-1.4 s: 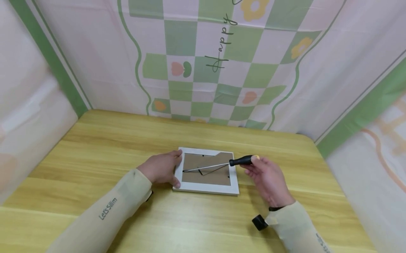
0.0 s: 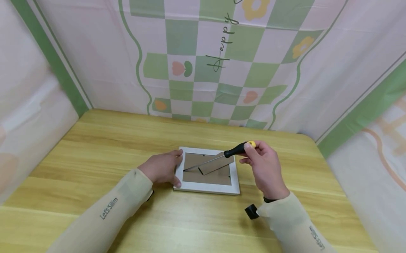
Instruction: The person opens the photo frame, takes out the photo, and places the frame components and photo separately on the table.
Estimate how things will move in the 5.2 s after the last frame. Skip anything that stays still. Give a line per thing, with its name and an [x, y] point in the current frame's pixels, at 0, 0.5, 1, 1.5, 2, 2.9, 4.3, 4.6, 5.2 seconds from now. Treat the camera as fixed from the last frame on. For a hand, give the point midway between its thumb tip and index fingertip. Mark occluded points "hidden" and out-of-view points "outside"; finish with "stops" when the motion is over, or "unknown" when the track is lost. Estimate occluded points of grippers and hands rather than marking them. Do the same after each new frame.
white photo frame: hidden hidden hidden hidden [206, 170] [206, 170] [200, 170] [197, 171] [206, 171]
black and yellow screwdriver: [228, 154] [223, 150] [218, 147] [212, 144] [206, 143] [192, 139] [180, 139] [177, 139] [192, 142]
right hand: [253, 145] [247, 139] [240, 134] [232, 130] [222, 128] [202, 122] [183, 122] [179, 123] [202, 126]

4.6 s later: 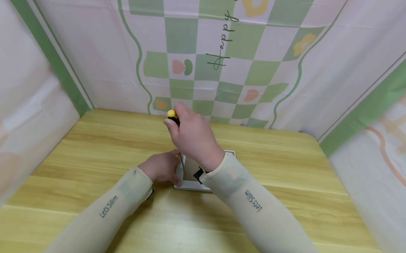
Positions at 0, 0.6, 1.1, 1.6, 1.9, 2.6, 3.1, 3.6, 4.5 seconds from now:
white photo frame: [198, 169] [207, 170] stops
black and yellow screwdriver: [177, 138] [192, 140] [227, 153] [236, 170] [236, 181] [237, 187] [242, 184] [264, 176] [272, 180]
right hand: [179, 121] [202, 125] [245, 147] [255, 171] [254, 188] [254, 193] [259, 194] [277, 188] [281, 187]

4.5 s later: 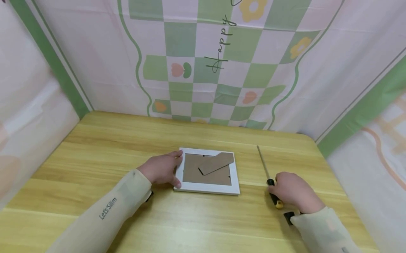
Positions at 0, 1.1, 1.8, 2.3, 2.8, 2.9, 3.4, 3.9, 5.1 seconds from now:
left hand: [191, 171] [191, 170] [189, 171] [189, 170] [191, 170] [191, 170] [191, 170] [190, 162] [188, 168]
right hand: [280, 188] [237, 182] [237, 184] [238, 186] [239, 189] [239, 189] [238, 188] [238, 188] [238, 183]

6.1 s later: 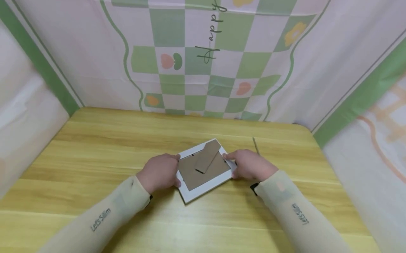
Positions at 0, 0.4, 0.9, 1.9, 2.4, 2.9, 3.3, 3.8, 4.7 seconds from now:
left hand: [187, 177] [188, 172] [185, 182] [187, 194] [190, 203] [196, 210] [193, 179] [194, 172] [193, 172]
right hand: [236, 165] [237, 180] [222, 191] [229, 183] [229, 184] [232, 174] [232, 174] [232, 174] [245, 181]

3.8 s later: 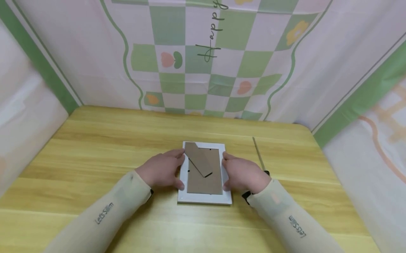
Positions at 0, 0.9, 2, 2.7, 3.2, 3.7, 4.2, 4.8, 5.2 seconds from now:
black and yellow screwdriver: [266, 172] [266, 172] hidden [288, 147] [261, 155] [248, 160] [242, 161] stops
right hand: [232, 174] [245, 181] unknown

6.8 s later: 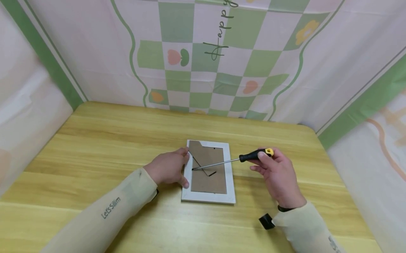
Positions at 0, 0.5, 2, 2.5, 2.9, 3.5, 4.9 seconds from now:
black and yellow screwdriver: [242, 158] [241, 156] [227, 145] [221, 143] [215, 141] [205, 140] [168, 131]
right hand: [267, 152] [264, 150] [246, 135] [237, 131] [230, 129] [216, 127] [172, 127]

